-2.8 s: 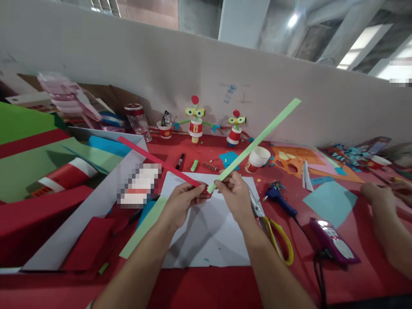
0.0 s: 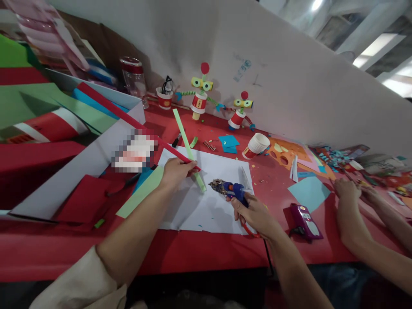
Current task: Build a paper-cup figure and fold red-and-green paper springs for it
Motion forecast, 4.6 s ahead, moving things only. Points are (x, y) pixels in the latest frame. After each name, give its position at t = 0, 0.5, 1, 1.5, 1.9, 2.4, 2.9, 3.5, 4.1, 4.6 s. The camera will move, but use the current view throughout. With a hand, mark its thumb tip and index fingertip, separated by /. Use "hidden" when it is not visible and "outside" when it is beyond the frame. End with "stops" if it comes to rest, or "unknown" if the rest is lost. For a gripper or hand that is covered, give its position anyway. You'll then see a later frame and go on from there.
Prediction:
red paper strip: (138, 126) (146, 128) (145, 126) (141, 126) (131, 128) (159, 142) (172, 150) (172, 149) (166, 148) (165, 147)
light green paper strip: (189, 149) (189, 149) (189, 149) (189, 149) (189, 149) (239, 122) (245, 129) (240, 130) (238, 125) (270, 116)
blue hot glue gun: (232, 190) (228, 192) (227, 190) (255, 181) (263, 181) (267, 188) stops
left hand: (200, 162)/(196, 165) (198, 162)/(195, 165) (198, 163)/(196, 165) (197, 161)/(196, 164) (195, 152)/(194, 154) (205, 157)/(201, 157) (215, 167)/(211, 167) (217, 169)/(214, 170) (216, 166)/(211, 168) (213, 167)/(209, 167)
right hand: (230, 200)/(229, 204) (225, 200)/(228, 206) (224, 199)/(227, 206) (249, 187)/(251, 194) (256, 182)/(257, 174) (220, 162)/(215, 167) (223, 160)/(220, 166) (222, 161)/(219, 166) (218, 168)/(217, 162) (215, 169)/(215, 168)

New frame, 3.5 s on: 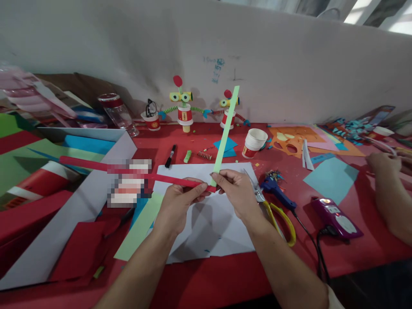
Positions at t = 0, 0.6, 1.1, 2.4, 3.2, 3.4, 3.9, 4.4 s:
red paper strip: (153, 177) (147, 177) (147, 176) (148, 183) (149, 176) (150, 174) (144, 172) (146, 176)
light green paper strip: (225, 135) (220, 130) (250, 110) (206, 241) (193, 246) (190, 248) (202, 248) (205, 252)
left hand: (208, 185)/(206, 186) (207, 182)/(204, 183) (204, 183)/(200, 183) (200, 179)/(195, 177) (203, 181)/(201, 185) (205, 182)/(202, 187) (205, 186)/(204, 185) (207, 186)/(204, 184)
right hand: (213, 174)/(212, 180) (209, 184)/(208, 176) (207, 185)/(207, 183) (203, 181)/(203, 182) (208, 178)/(205, 183) (205, 180)/(203, 182) (208, 181)/(206, 179) (207, 180)/(208, 179)

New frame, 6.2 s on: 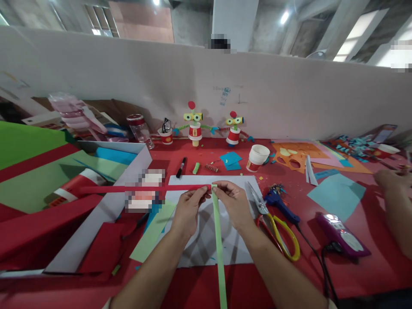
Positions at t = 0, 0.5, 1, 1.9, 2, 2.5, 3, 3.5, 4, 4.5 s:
red paper strip: (161, 188) (160, 196) (210, 243) (270, 191) (269, 193) (244, 158) (242, 169) (243, 170) (245, 157) (235, 154)
light green paper strip: (220, 247) (222, 247) (216, 249) (215, 250) (212, 251) (220, 248) (203, 157) (195, 140) (169, 154) (166, 166)
left hand: (208, 187)/(209, 189) (211, 190)/(212, 190) (214, 192)/(213, 195) (211, 190)/(209, 190) (211, 190)/(210, 191) (204, 185)/(202, 187) (211, 189)/(210, 188) (214, 195)/(213, 192) (210, 189)/(205, 189) (212, 189)/(209, 194)
right hand: (213, 189)/(213, 184) (214, 188)/(215, 187) (212, 191)/(213, 191) (213, 190)/(210, 190) (212, 190)/(210, 191) (211, 194)/(209, 188) (212, 189)/(210, 190) (213, 188)/(214, 189) (213, 190)/(215, 188) (212, 193)/(213, 195)

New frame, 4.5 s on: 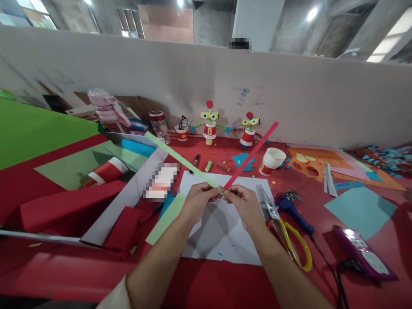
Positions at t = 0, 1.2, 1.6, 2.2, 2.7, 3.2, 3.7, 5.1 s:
red paper strip: (251, 155) (231, 147) (233, 149) (240, 144) (228, 250) (218, 242) (226, 238) (161, 219)
light green paper strip: (183, 161) (180, 182) (184, 181) (181, 183) (180, 184) (175, 186) (180, 180) (199, 128)
left hand: (226, 188)/(222, 192) (226, 189)/(223, 189) (226, 189)/(223, 189) (224, 192)/(221, 189) (223, 192)/(222, 190) (223, 188)/(216, 181) (225, 186)/(221, 191) (224, 191)/(226, 192)
right hand: (225, 191)/(225, 194) (226, 191)/(226, 190) (228, 190)/(228, 190) (226, 193)/(227, 189) (229, 194)/(227, 193) (225, 192)/(226, 185) (227, 189)/(226, 189) (225, 193)/(225, 195)

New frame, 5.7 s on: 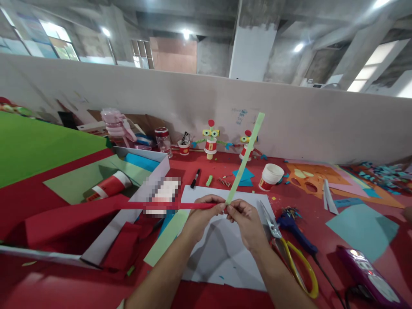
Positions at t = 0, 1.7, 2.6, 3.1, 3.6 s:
red paper strip: (177, 206) (186, 188) (186, 187) (189, 189) (182, 195)
light green paper strip: (245, 160) (244, 172) (244, 175) (242, 171) (231, 161)

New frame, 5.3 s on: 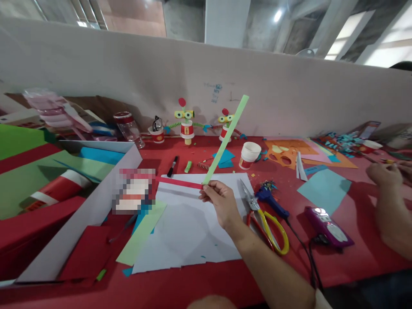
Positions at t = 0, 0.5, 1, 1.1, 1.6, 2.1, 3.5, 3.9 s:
red paper strip: (166, 180) (166, 179) (162, 190) (168, 180) (150, 188) (147, 188) (152, 185) (169, 164)
light green paper strip: (226, 140) (236, 134) (237, 152) (235, 146) (193, 140) (191, 144) (211, 143) (221, 164)

